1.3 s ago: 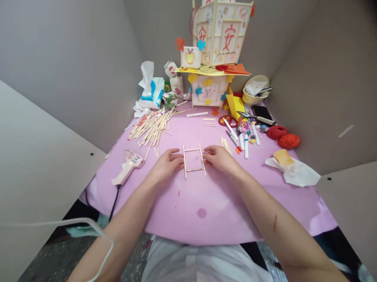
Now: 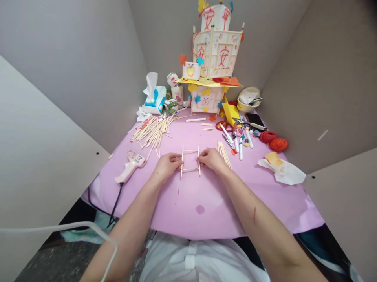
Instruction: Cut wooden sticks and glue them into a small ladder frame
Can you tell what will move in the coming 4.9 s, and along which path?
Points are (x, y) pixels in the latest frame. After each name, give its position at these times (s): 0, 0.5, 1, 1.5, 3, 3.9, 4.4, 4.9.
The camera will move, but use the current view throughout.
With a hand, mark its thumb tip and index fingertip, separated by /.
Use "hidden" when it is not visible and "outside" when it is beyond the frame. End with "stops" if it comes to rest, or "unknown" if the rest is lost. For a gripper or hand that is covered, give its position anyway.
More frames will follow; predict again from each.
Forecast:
small wooden stick ladder frame: (190, 161) (193, 160) (193, 160) (196, 140) (197, 142) (196, 146) stops
left hand: (185, 163)/(184, 157) (187, 160)/(186, 154) (184, 154)/(183, 148) (188, 136)/(188, 131) (188, 144)/(190, 143) (189, 146)/(189, 145) stops
right hand: (200, 159)/(199, 162) (201, 155)/(199, 152) (199, 155)/(198, 156) (205, 134)/(203, 133) (205, 143)/(202, 143) (202, 147)/(202, 147) stops

